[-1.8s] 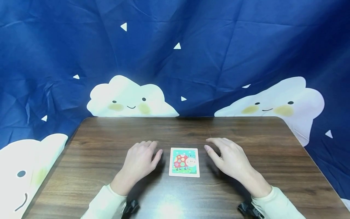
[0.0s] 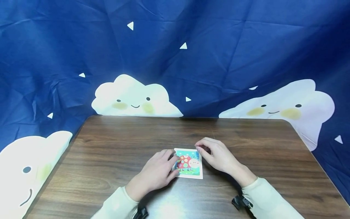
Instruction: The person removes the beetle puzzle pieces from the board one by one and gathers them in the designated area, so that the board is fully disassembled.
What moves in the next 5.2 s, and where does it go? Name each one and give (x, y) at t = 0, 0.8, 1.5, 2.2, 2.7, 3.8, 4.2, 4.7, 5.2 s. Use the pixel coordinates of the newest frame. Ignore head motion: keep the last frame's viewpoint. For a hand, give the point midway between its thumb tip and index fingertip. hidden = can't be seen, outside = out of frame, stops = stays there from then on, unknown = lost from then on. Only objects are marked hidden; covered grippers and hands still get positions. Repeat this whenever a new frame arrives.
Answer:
right hand: (200, 147) (196, 146) (190, 147) (185, 151) stops

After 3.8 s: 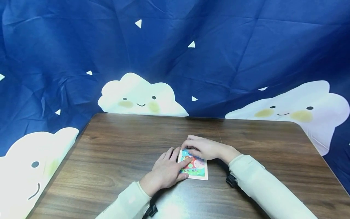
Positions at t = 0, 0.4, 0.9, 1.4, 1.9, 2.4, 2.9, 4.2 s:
turquoise corner puzzle piece with red and yellow tab: (185, 153) (186, 153) (187, 153) (187, 152) (189, 148) (201, 139) (207, 135) (210, 137)
right hand: (189, 151) (189, 151) (189, 150) (190, 152) (193, 144) (204, 136) (210, 132) (214, 136)

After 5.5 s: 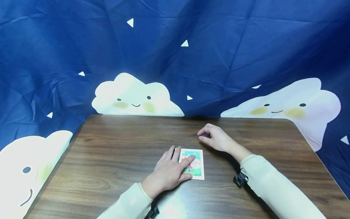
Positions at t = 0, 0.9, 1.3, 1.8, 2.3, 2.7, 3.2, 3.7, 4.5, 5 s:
turquoise edge puzzle piece with two side tabs: (190, 154) (190, 154) (190, 154) (188, 154) (188, 154) (188, 154) (187, 153) (188, 153) (190, 149) (196, 146)
right hand: (203, 136) (193, 146) (191, 151) (189, 153) (188, 153) (188, 153) (191, 150) (192, 151) (194, 147) (201, 142)

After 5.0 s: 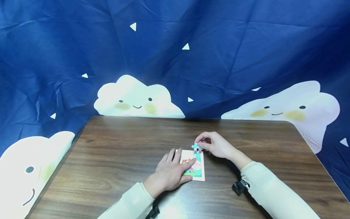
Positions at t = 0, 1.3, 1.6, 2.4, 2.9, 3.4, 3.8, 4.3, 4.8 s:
turquoise edge puzzle piece with two side tabs: (197, 147) (216, 138) stops
right hand: (201, 144) (220, 135) (222, 134) (220, 134) (221, 139) (220, 138) (217, 138) (210, 143) (205, 149)

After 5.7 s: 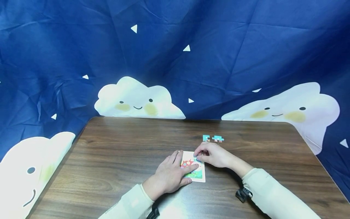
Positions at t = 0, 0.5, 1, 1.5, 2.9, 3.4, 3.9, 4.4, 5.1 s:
turquoise corner puzzle piece with pale tab: (197, 158) (197, 158) (198, 158) (198, 157) (199, 154) (201, 151) (205, 149) (211, 147) (219, 144)
right hand: (200, 157) (200, 159) (200, 159) (200, 160) (201, 153) (204, 151) (208, 148) (214, 146) (222, 142)

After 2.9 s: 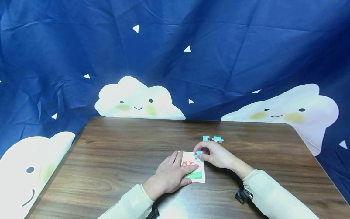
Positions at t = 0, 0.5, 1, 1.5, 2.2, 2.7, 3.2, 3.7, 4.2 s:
turquoise corner puzzle piece with pale tab: (199, 155) (201, 152) (205, 150) (211, 148) (219, 145) (224, 142) (229, 140) stops
right hand: (201, 154) (204, 151) (208, 149) (214, 146) (222, 143) (227, 139) (231, 138) stops

